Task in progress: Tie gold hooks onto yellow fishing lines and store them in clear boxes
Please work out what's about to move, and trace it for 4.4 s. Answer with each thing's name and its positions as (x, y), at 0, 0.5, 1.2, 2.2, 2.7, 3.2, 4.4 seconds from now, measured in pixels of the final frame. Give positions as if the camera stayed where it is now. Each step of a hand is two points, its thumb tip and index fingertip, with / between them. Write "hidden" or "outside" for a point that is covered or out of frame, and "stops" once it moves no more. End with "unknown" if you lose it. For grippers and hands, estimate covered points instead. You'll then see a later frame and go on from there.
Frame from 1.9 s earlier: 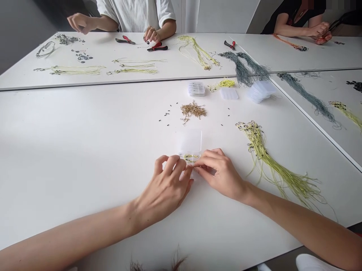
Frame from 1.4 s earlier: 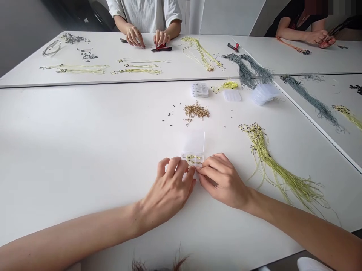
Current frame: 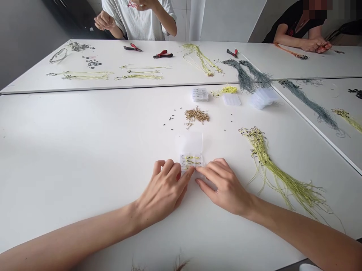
coiled yellow line with hook: (191, 167) (193, 165) (196, 162) stops
yellow fishing line: hidden hidden hidden hidden hidden (273, 157) (236, 191)
left hand: (184, 179)/(193, 169) (185, 178)/(194, 169) (193, 183)/(205, 182) (194, 183)/(202, 183) (194, 183)/(203, 183) (194, 183)/(203, 182) (197, 181)/(205, 171)
right hand: (201, 179)/(196, 173) (201, 177)/(195, 170) (280, 155)/(284, 157) (282, 158)/(281, 159) (280, 157)/(278, 160) (279, 161)/(283, 163) (231, 177)/(226, 177)

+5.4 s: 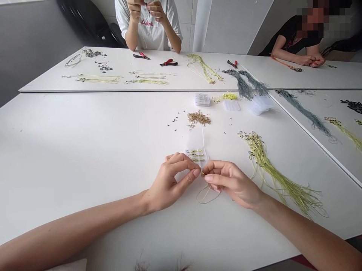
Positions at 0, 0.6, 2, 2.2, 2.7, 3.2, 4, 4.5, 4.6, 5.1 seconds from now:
yellow fishing line: (207, 186) (207, 187) (214, 187) (214, 187) (219, 181) (212, 183) stops
small gold hook: hidden hidden hidden (190, 125) (212, 157) (207, 165) stops
left hand: (198, 172)/(200, 177) (199, 177)/(201, 181) (192, 126)/(191, 128) (192, 124)/(190, 128) (211, 160)/(219, 156) (206, 163)/(208, 163) (207, 171)/(210, 172) (201, 174)/(215, 166) (204, 171)/(213, 164) (203, 168)/(207, 170)
right hand: (207, 179)/(206, 177) (206, 177)/(205, 178) (216, 176)/(217, 178) (217, 172)/(218, 175) (222, 166)/(221, 169) (212, 170)/(213, 174) (213, 167)/(213, 171) (213, 170)/(213, 172) (213, 171)/(213, 174) (210, 175)/(209, 171)

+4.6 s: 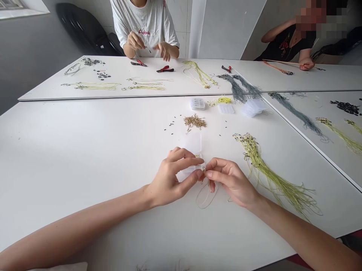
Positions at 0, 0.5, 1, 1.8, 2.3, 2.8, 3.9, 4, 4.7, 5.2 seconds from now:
yellow fishing line: (206, 185) (206, 186) (207, 183) (208, 181) (209, 185) (208, 185) (205, 175) (207, 176) (204, 172) (207, 177)
left hand: (199, 174)/(207, 166) (198, 170)/(202, 173) (195, 166)/(198, 169) (193, 165)/(194, 169) (200, 175)/(206, 175) (198, 176)/(201, 182) (198, 172)/(197, 180) (200, 177)/(199, 185) (199, 173)/(199, 181) (200, 182)/(199, 190)
right hand: (207, 173)/(208, 176) (205, 178)/(204, 174) (205, 174)/(205, 176) (207, 175)/(207, 177) (206, 178)/(208, 182) (205, 181)/(207, 183) (206, 179)/(211, 187) (208, 175)/(214, 182) (208, 172)/(210, 177) (210, 178)/(215, 183)

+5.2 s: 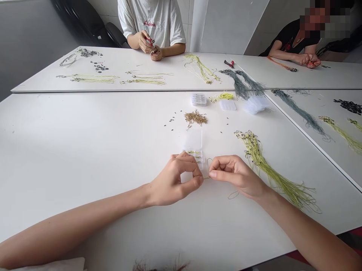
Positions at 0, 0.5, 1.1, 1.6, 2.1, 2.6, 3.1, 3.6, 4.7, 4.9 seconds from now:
small gold hook: hidden hidden (210, 180) hidden hidden hidden hidden hidden (204, 169) (204, 169)
left hand: (200, 179)/(199, 187) (200, 177)/(198, 187) (207, 180)/(202, 192) (207, 177)/(206, 186) (204, 174)/(205, 175) (202, 186)/(214, 185) (201, 184)/(212, 184) (196, 174)/(201, 176) (204, 169)/(197, 179) (204, 169)/(197, 180)
right hand: (211, 175)/(215, 181) (210, 172)/(216, 178) (210, 183)/(217, 186) (213, 179)/(209, 181) (216, 173)/(217, 176) (206, 186)/(204, 192) (205, 187)/(206, 192) (206, 178)/(207, 183) (209, 175)/(206, 178) (209, 176)/(205, 181)

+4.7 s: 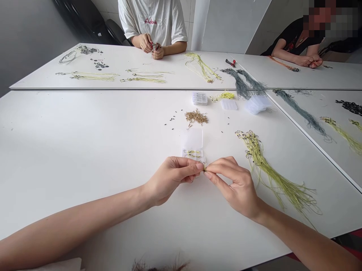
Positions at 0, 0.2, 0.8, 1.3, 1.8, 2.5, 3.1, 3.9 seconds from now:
yellow fishing line: (205, 168) (204, 168) (205, 163) (208, 162) stops
left hand: (204, 169)/(197, 179) (204, 169)/(197, 180) (205, 166)/(208, 177) (200, 162)/(203, 168) (210, 173)/(216, 180) (210, 173)/(208, 187) (208, 173)/(214, 181) (208, 171)/(207, 185)
right hand: (210, 175)/(206, 178) (210, 176)/(206, 181) (204, 174)/(199, 173) (207, 169)/(207, 175) (210, 165)/(213, 174) (210, 166)/(211, 172) (210, 165)/(212, 170) (210, 166)/(205, 168)

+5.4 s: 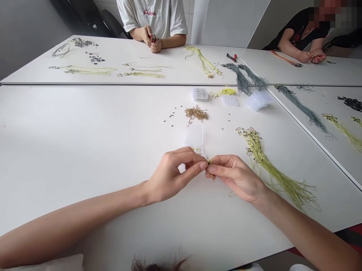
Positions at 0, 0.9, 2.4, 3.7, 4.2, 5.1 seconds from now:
yellow fishing line: (209, 163) (212, 161) (205, 165) (207, 164) (206, 168) (204, 169)
small gold hook: hidden (211, 163) (204, 164) (205, 162) (204, 167) hidden
left hand: (206, 165)/(211, 173) (205, 164)/(206, 171) (203, 159)/(204, 164) (198, 154)/(196, 163) (193, 149)/(193, 157) (205, 166)/(204, 175)
right hand: (209, 167)/(207, 171) (212, 160)/(211, 163) (205, 169)/(205, 172) (207, 168)/(207, 172) (206, 172)/(205, 176) (206, 176)/(203, 182)

